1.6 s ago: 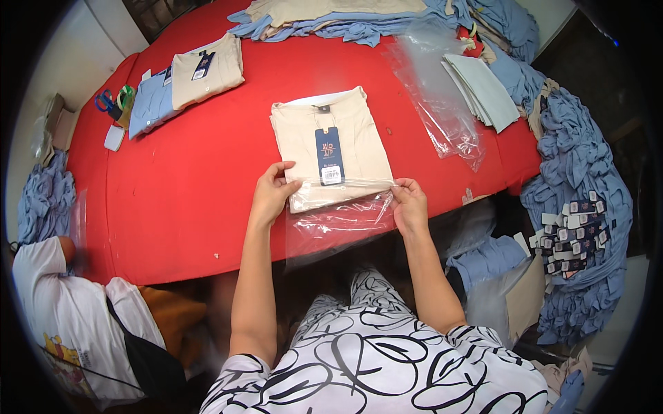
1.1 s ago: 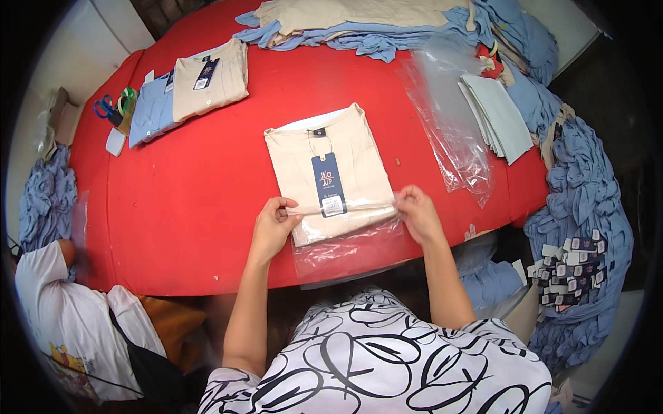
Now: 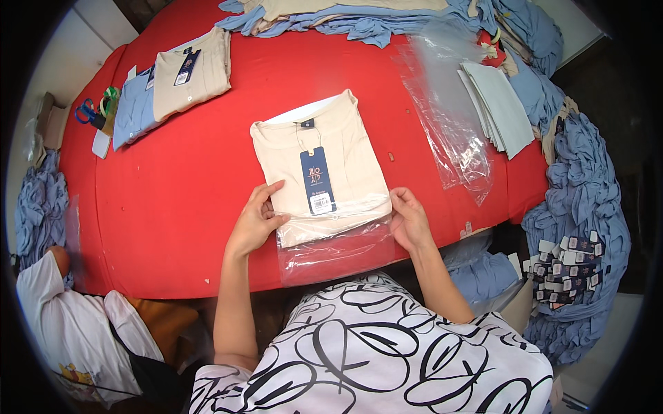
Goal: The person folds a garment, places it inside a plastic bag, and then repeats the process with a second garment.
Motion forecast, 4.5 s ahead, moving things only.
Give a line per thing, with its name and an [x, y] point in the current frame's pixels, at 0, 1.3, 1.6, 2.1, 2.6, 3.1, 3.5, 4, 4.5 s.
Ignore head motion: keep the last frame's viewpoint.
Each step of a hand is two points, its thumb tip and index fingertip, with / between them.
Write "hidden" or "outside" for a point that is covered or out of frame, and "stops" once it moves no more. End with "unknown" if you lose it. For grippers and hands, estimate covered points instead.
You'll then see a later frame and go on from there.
folded beige shirt with navy tag: [322, 171] [324, 174] [326, 171] [302, 159] [262, 174] [309, 97] [294, 135] [304, 115] [315, 115]
clear plastic bag: [337, 242] [339, 214] [338, 212] [305, 159] [274, 177] [325, 117] [312, 147] [317, 135] [328, 133]
left hand: [287, 217]/[283, 185] [281, 172]/[278, 170] [273, 174]/[270, 166] [305, 73]/[279, 71] [364, 179]/[364, 170] [330, 194]/[306, 171] [336, 208]/[339, 184] [314, 208]/[331, 183] [308, 208]/[327, 174]
right hand: [393, 195]/[390, 191] [368, 146]/[371, 142] [355, 144]/[357, 134] [354, 99]/[355, 101] [331, 166]/[322, 168] [368, 148]/[355, 130] [296, 111]/[290, 88] [304, 97]/[314, 66] [336, 207]/[335, 199]

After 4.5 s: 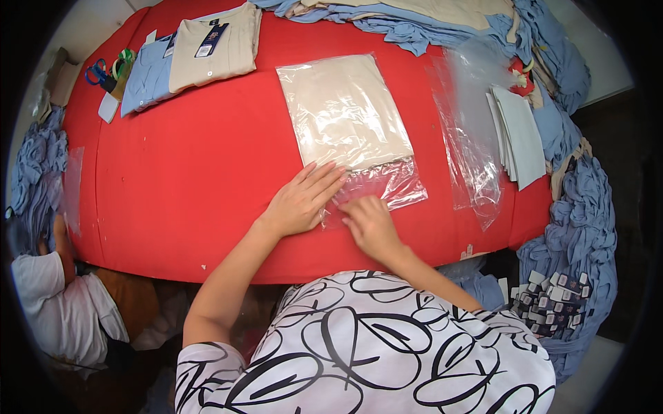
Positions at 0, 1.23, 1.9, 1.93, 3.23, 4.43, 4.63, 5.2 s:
folded beige shirt with navy tag: [344, 116] [348, 124] [351, 124] [352, 124] [347, 139] [353, 138] [359, 145] [359, 147]
clear plastic bag: [350, 135] [354, 143] [359, 145] [360, 145] [352, 152] [355, 148] stops
left hand: [318, 208]/[343, 177] [339, 203]/[363, 189] [338, 203]/[364, 188] [338, 204]/[363, 188] [351, 229]/[373, 204] [348, 213]/[362, 204] [326, 192]/[331, 186] [321, 172]/[306, 168]
right hand: [347, 212]/[347, 203] [388, 229]/[387, 227] [412, 233]/[412, 229] [414, 239]/[414, 235] [309, 126]/[319, 89] [421, 174]/[415, 176] [408, 172]/[407, 167] [400, 156]/[408, 159]

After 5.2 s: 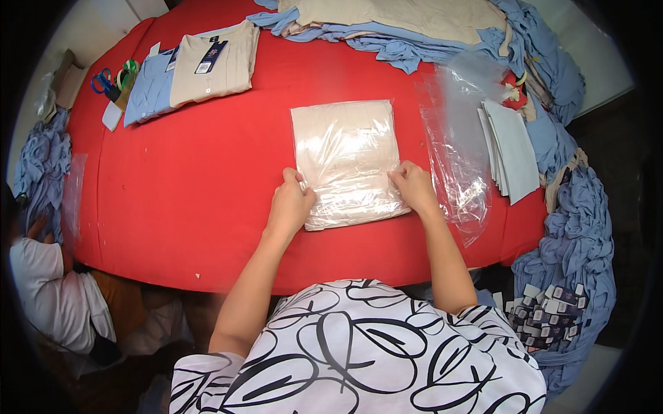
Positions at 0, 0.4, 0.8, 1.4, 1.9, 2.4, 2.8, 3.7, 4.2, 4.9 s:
folded beige shirt with navy tag: [350, 164] [343, 164] [352, 171] [354, 167] [346, 160] [340, 162] [344, 157] [369, 177] [293, 182] [309, 164]
clear plastic bag: [350, 166] [343, 166] [352, 173] [354, 169] [346, 162] [340, 163] [344, 158] [370, 179] [294, 184] [310, 166]
left hand: [312, 188]/[298, 183] [318, 139]/[310, 128] [363, 126]/[370, 120] [328, 113]/[329, 95] [316, 214]/[312, 185] [314, 214]/[311, 186] [364, 197]/[358, 166] [309, 220]/[316, 192] [247, 205]/[241, 198] [257, 197]/[241, 169]
right hand: [390, 173]/[399, 176] [370, 177]/[392, 143] [309, 187]/[327, 143] [318, 176]/[332, 139] [327, 212]/[321, 185] [387, 175]/[391, 156] [373, 163]/[397, 144] [415, 155]/[390, 152] [372, 164]/[355, 165] [357, 181]/[357, 142]

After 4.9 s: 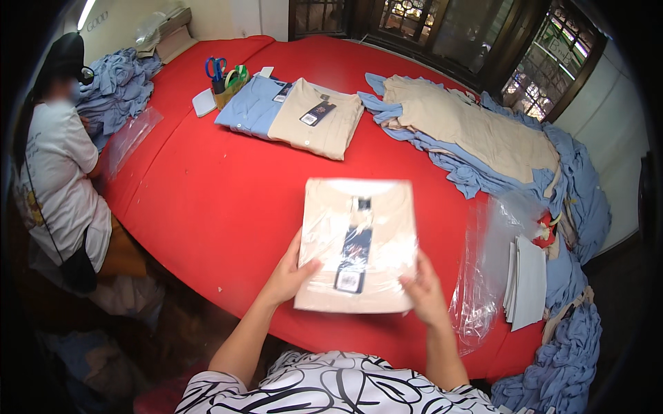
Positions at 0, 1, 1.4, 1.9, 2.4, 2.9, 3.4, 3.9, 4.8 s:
folded beige shirt with navy tag: [357, 245] [284, 57] stops
clear plastic bag: [357, 247] [284, 57] stops
beige shirt with hang tag: [471, 129] [460, 118] [478, 123] [341, 268] [305, 291] [340, 242] [353, 278] [261, 376] [388, 238]
left hand: [317, 256]/[309, 226] [350, 208]/[349, 201] [353, 205]/[351, 204] [289, 229]/[287, 209] [226, 245]/[220, 233] [185, 253]/[180, 235] [248, 251]/[240, 250] [55, 249]/[47, 233] [344, 130]/[338, 100]
right hand: [402, 276]/[412, 245] [416, 116]/[421, 110] [448, 99]/[449, 104] [396, 228]/[396, 207] [375, 249]/[377, 242] [474, 225]/[474, 218] [444, 288]/[448, 275] outside [511, 194]/[517, 195]

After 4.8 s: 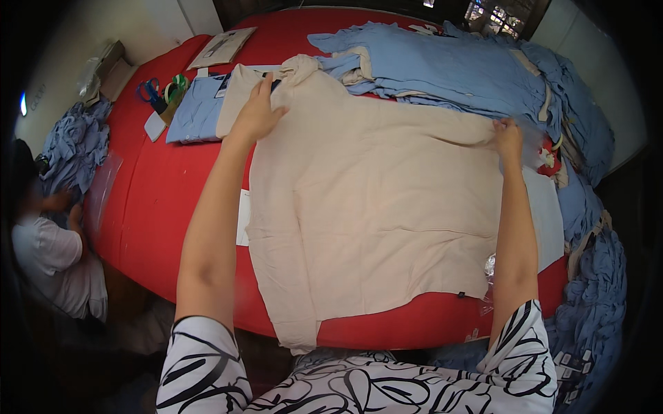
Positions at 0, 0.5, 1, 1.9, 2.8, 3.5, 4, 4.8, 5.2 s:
beige shirt with hang tag: [373, 202] [362, 213] [361, 218] [382, 226] [351, 226] [346, 205] [346, 205] [346, 230] [358, 238]
tan cardboard folding board: hidden hidden [498, 402] [498, 402] [517, 171] [287, 217] [293, 215] [331, 249] [331, 249]
left hand: [284, 105]/[268, 75] [257, 198]/[247, 177] [229, 275]/[231, 280] [275, 209]/[259, 185] [238, 158]/[231, 152] [230, 242]/[218, 234] [287, 216]/[266, 198] [286, 231]/[266, 207] [255, 228]/[248, 200]
right hand: [496, 120]/[503, 119] [408, 288]/[416, 269] [481, 290]/[489, 290] [464, 272]/[481, 257] [546, 190]/[542, 180] [289, 166]/[289, 162] [289, 169]/[286, 164] [269, 162]/[258, 153] [267, 214]/[255, 203]

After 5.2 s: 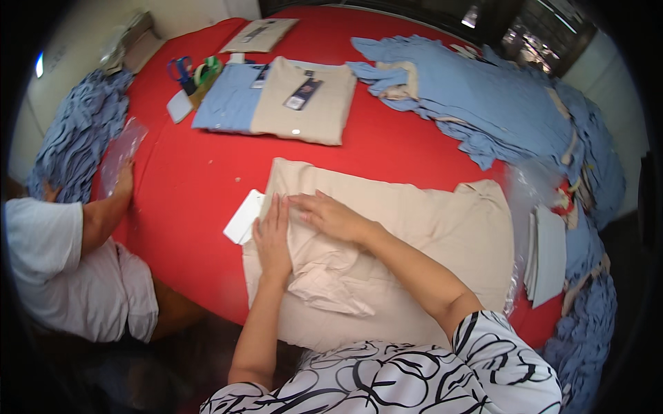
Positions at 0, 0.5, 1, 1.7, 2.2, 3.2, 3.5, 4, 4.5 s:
beige shirt with hang tag: [383, 254] [386, 260] [378, 261] [372, 259] [376, 259] [383, 271] [388, 266] [381, 270] [382, 273]
left hand: [285, 228]/[283, 199] [283, 229]/[289, 212] [288, 232]/[291, 209] [280, 240]/[290, 213] [281, 236]/[290, 214] [298, 234]/[283, 218] [299, 239]/[281, 217] stops
right hand: [302, 218]/[290, 203] [514, 223]/[511, 215] [493, 233]/[502, 219] [303, 166]/[309, 158] [313, 167]/[317, 156] [424, 257]/[432, 236] [429, 266]/[434, 251] [426, 248]/[422, 242] [436, 251]/[427, 245]

